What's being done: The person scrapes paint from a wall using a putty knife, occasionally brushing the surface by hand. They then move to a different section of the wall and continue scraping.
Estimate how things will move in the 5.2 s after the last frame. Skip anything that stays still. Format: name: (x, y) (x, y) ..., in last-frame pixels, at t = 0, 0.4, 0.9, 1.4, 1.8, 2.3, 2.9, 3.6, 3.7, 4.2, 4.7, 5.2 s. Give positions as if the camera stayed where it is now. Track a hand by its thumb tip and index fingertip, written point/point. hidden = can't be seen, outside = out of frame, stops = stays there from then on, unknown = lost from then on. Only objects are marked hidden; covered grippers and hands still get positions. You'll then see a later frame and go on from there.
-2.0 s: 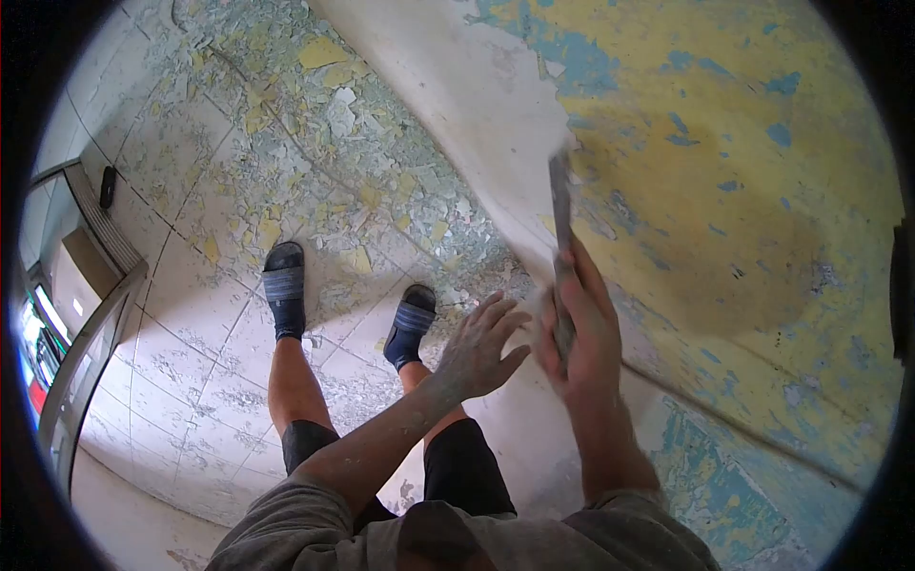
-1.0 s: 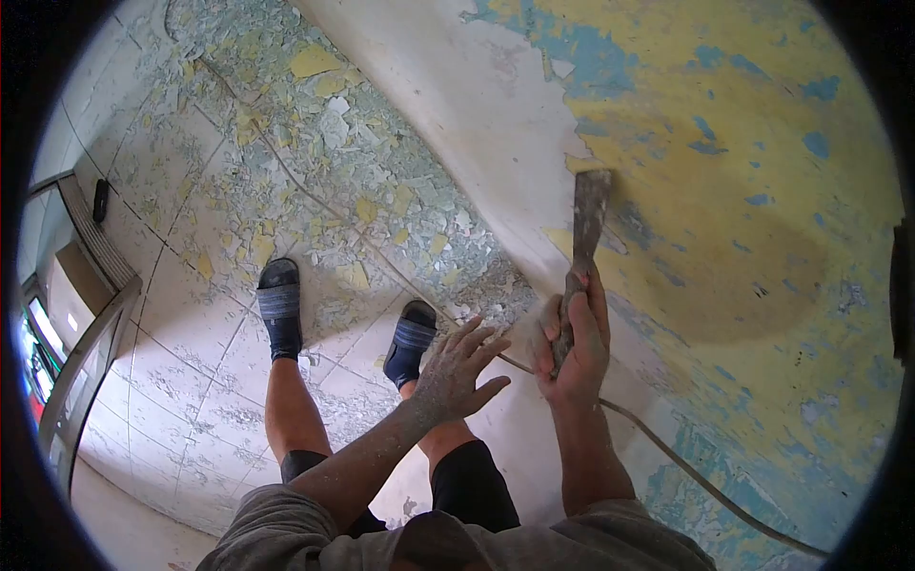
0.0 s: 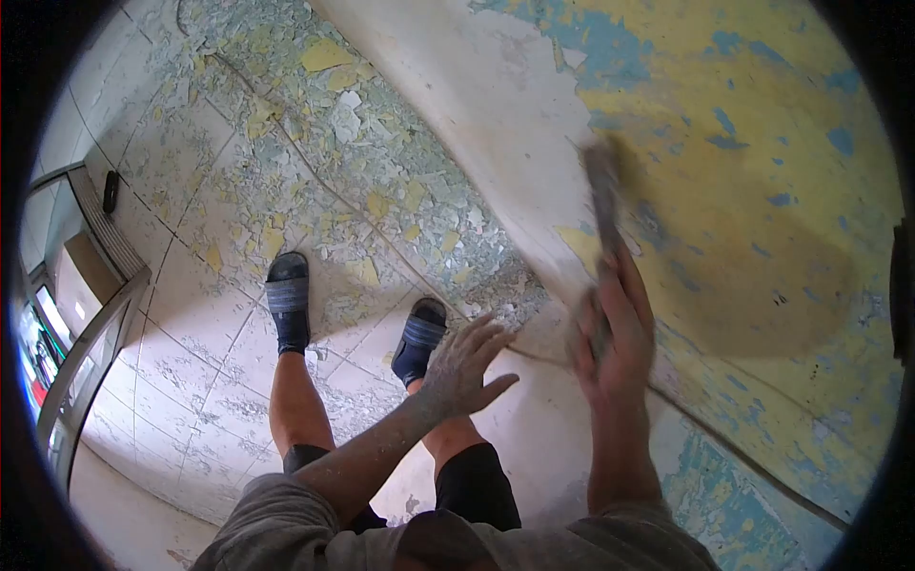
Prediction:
metal putty knife: (609, 243) (570, 259) (611, 288) (558, 221) (528, 190) (571, 203) (533, 215) (591, 238) (559, 142) (554, 176) (574, 181) (519, 150)
right hand: (607, 271)/(596, 234) (583, 292)/(588, 256) (605, 306)/(594, 252) (561, 251)/(560, 213) (528, 214)/(523, 179) (562, 231)/(556, 195) (535, 232)/(529, 197) (592, 229)/(576, 188) (569, 176)/(555, 144) (562, 193)/(542, 150) (571, 209)/(569, 168) (525, 168)/(522, 138)

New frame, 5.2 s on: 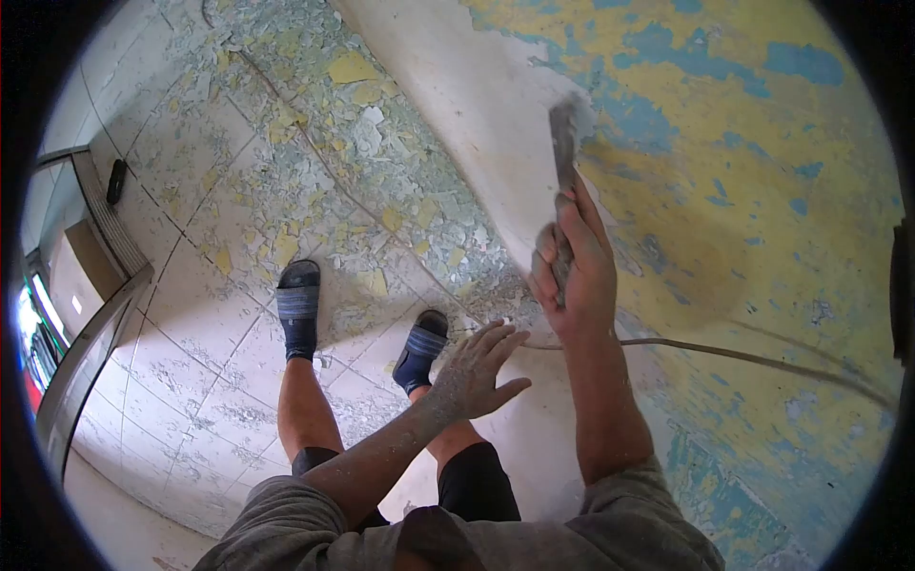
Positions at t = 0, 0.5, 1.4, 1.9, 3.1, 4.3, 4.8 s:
metal putty knife: (565, 193) (592, 218) (605, 250) (553, 163) (610, 244) (495, 130) (564, 414)
long beige cable: (529, 345) (533, 346) (524, 356) (532, 345) (531, 352) (534, 328) (563, 268)
left hand: (526, 383)/(524, 332) (525, 381)/(522, 330) (526, 386)/(526, 336) (526, 382)/(523, 329) (528, 385)/(527, 332) (522, 374)/(519, 318) (504, 324)/(480, 280)
right hand: (574, 210)/(563, 181) (597, 239)/(588, 206) (600, 234)/(584, 201) (571, 179)/(556, 155) (606, 229)/(588, 193) (487, 168)/(486, 143) (569, 442)/(551, 407)

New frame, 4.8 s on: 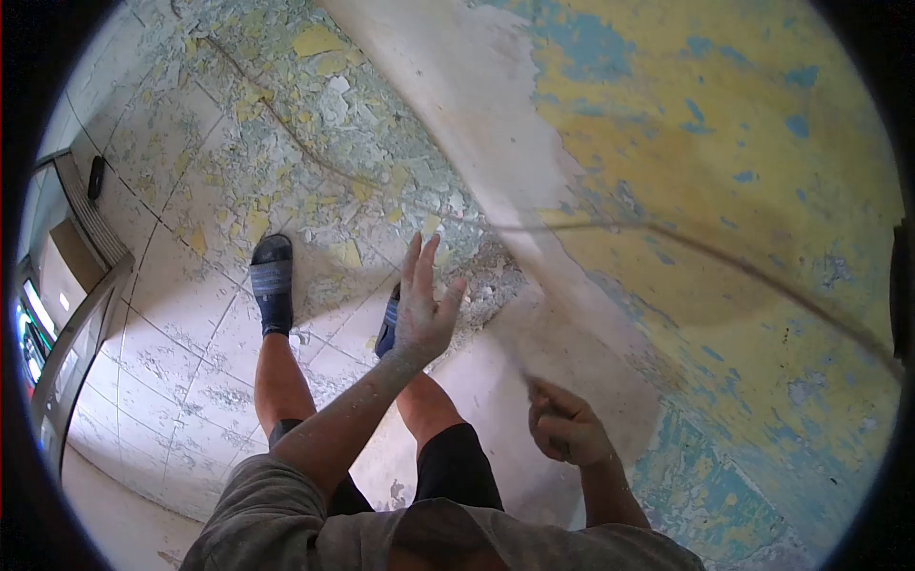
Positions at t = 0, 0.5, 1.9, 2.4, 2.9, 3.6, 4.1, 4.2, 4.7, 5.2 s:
metal putty knife: (532, 388) (595, 267) (552, 200) (564, 209) (473, 111) (540, 219) (571, 283) (569, 277) (517, 224) (544, 268)
long beige cable: (536, 228) (551, 178) stops
left hand: (463, 287)/(436, 240) (601, 270)/(585, 239) (564, 204)/(550, 181) (548, 204)/(530, 165) (486, 120)/(493, 123) (560, 239)/(548, 214) (574, 283)/(562, 254) (570, 275)/(557, 250) (526, 230)/(520, 224) (543, 252)/(531, 230)
right hand: (537, 420)/(518, 380) (611, 299)/(591, 260) (568, 233)/(553, 210) (554, 222)/(541, 194) (494, 131)/(478, 117) (564, 251)/(546, 234) (570, 299)/(562, 278) (572, 285)/(560, 266) (529, 238)/(513, 229) (543, 268)/(528, 252)

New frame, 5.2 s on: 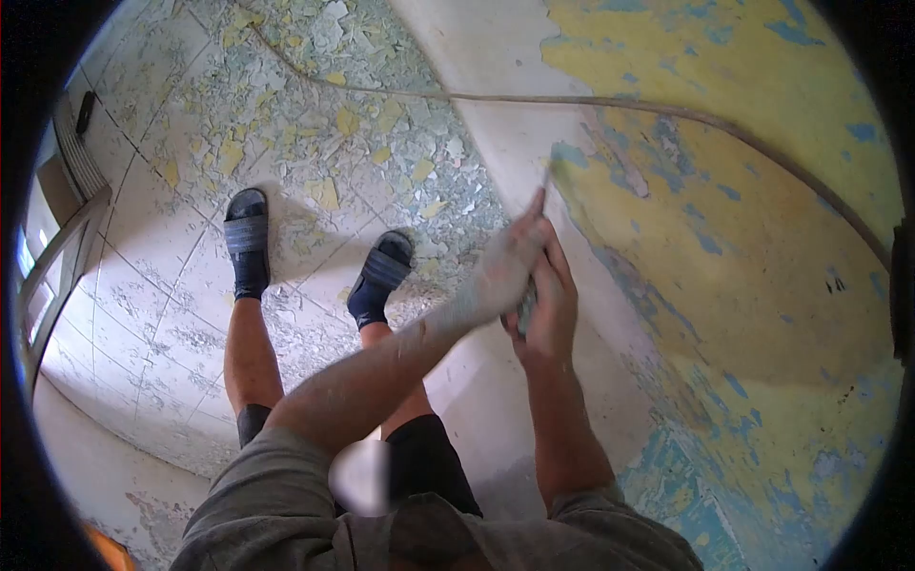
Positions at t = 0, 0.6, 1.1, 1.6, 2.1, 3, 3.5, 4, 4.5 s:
metal putty knife: (540, 231) (567, 235) (558, 243) (566, 222) (541, 172) (563, 201) (555, 236) (585, 247) (550, 243)
left hand: (541, 209)/(532, 183) (567, 250)/(558, 202) (567, 244)/(551, 194) (565, 220)/(547, 164) (560, 181)/(535, 140) (567, 196)/(547, 150) (571, 234)/(556, 175) (597, 252)/(580, 195) (555, 227)/(539, 188)
right hand: (538, 229)/(522, 208) (564, 258)/(549, 224) (566, 251)/(541, 224) (571, 237)/(550, 207) (559, 209)/(538, 179) (553, 232)/(532, 195) (572, 258)/(551, 216) (595, 287)/(587, 239) (561, 252)/(549, 211)

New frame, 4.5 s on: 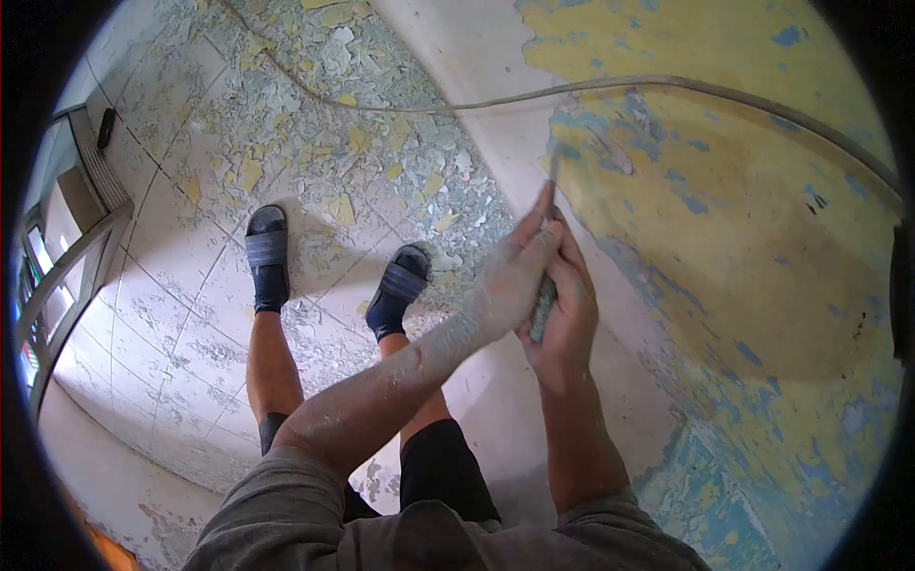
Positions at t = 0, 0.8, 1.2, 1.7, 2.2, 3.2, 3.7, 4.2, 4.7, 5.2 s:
metal putty knife: (549, 228) (506, 214) (543, 217) (521, 186) (540, 236) (534, 207) (529, 181) (499, 117) (507, 95) (471, 6)
left hand: (551, 211)/(537, 181) (508, 202)/(527, 219) (538, 208)/(553, 231) (527, 190)/(540, 219) (539, 225)/(541, 244) (536, 197)/(546, 235) (535, 187)/(538, 233) (488, 137)/(513, 179) (488, 85)/(510, 126) (473, 37)/(500, 68)
right hand: (559, 234)/(546, 200) (515, 236)/(501, 211) (557, 216)/(541, 204) (537, 203)/(526, 191) (548, 227)/(529, 210) (549, 209)/(532, 192) (545, 205)/(538, 187) (494, 167)/(486, 129) (463, 95)/(493, 60) (463, 49)/(482, 23)

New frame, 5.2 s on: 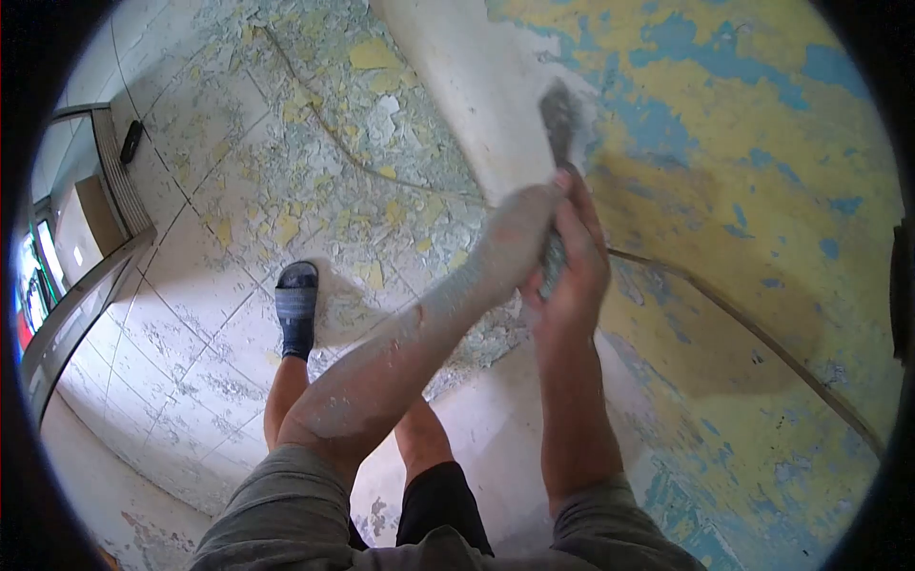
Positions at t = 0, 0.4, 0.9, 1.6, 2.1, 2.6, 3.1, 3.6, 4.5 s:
metal putty knife: (559, 178) (541, 148) (570, 202) (558, 159) (449, 34) (463, 38) (378, 88) outside outside
left hand: (560, 218)/(567, 229) (545, 180)/(559, 215) (543, 169)/(551, 196) (530, 132)/(541, 159) (448, 46)/(474, 78) (438, 27)/(464, 54) (358, 81)/(391, 127) outside/(441, 27) outside
right hand: (554, 232)/(564, 195) (552, 190)/(553, 153) (557, 192)/(552, 157) (549, 134)/(539, 118) (455, 39)/(456, 47) (447, 34)/(443, 35) (359, 98)/(382, 84) outside outside

